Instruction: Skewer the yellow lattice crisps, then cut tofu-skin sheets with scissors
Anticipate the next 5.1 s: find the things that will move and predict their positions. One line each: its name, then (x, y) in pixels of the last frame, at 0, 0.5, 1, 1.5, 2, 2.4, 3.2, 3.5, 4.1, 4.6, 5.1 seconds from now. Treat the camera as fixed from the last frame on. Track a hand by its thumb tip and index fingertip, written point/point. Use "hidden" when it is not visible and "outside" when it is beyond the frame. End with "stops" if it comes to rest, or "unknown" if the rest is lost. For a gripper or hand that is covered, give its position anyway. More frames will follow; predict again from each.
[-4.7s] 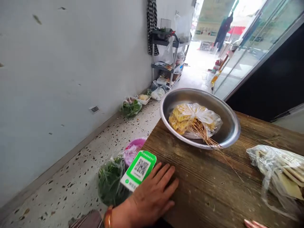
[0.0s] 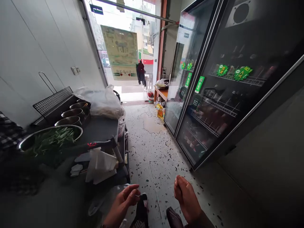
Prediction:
left hand: (135, 188)/(139, 187) (150, 120)/(153, 124) (149, 101)/(150, 104) (142, 92)/(143, 95) (144, 86)/(145, 89) (146, 84)/(146, 87) (146, 80)/(146, 83) (148, 80)/(149, 82) (154, 80)/(154, 82) (159, 80)/(160, 83) (162, 78)/(163, 81)
right hand: (177, 176)/(177, 187) (173, 129)/(173, 132) (160, 107)/(160, 110) (147, 93)/(147, 97) (151, 90)/(152, 94) (153, 85)/(153, 88) (152, 82)/(150, 85) (155, 82)/(155, 85) (169, 79)/(170, 80) (169, 80)/(171, 81) (167, 78)/(167, 80)

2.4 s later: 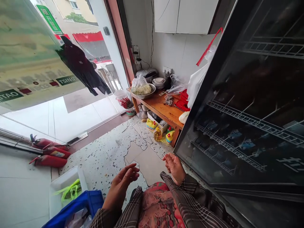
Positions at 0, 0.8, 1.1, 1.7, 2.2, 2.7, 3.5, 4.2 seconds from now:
bundle of white plastic bags with red tie: (199, 82) (199, 82) (199, 82) (201, 80) (205, 82) (196, 80) (183, 68) (181, 65)
left hand: (132, 169)/(136, 166) (114, 121)/(120, 124) (123, 113)/(128, 117) (139, 104)/(142, 109) (151, 95)/(153, 100) (158, 88)/(161, 93) (163, 84)/(172, 83) (161, 79)/(165, 81)
right hand: (166, 155)/(164, 161) (147, 132)/(145, 142) (157, 123)/(157, 129) (184, 91)/(188, 92) (183, 91)/(190, 93) (179, 89)/(179, 95) (163, 82)/(163, 82) (161, 84)/(157, 89)

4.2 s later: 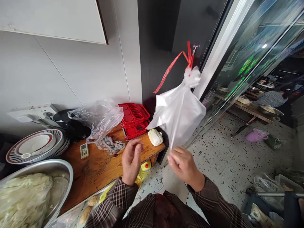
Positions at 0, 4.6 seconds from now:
translucent plastic bag: (180, 124) (202, 154)
bundle of white plastic bags with red tie: (178, 108) (171, 105)
left hand: (143, 145)/(143, 140) (164, 124)/(162, 124)
right hand: (172, 154)/(174, 164) (206, 154)/(206, 161)

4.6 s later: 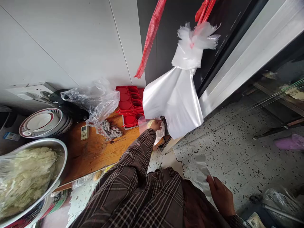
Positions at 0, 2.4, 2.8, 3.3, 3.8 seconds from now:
translucent plastic bag: (203, 174) outside outside outside outside
left hand: (163, 121)/(161, 119) (259, 149)/(250, 146) outside outside outside
right hand: (209, 178)/(207, 184) outside outside outside outside

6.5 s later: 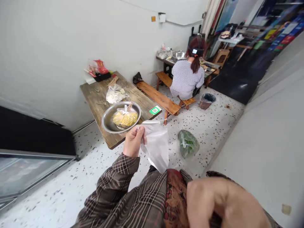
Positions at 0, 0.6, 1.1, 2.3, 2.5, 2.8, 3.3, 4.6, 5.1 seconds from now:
translucent plastic bag: (156, 144) (149, 128) (137, 117) (138, 89) (140, 89) (144, 89) (130, 91) (132, 97) (134, 98)
left hand: (143, 126)/(143, 135) (138, 116)/(139, 126) (127, 108)/(128, 110) (123, 88)/(124, 91) unknown

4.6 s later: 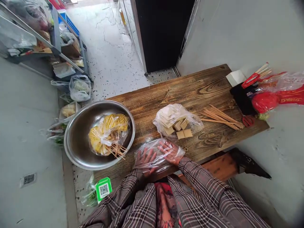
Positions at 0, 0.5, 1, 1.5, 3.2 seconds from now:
translucent plastic bag: (158, 156) (159, 156) (154, 150) (154, 153) (164, 157)

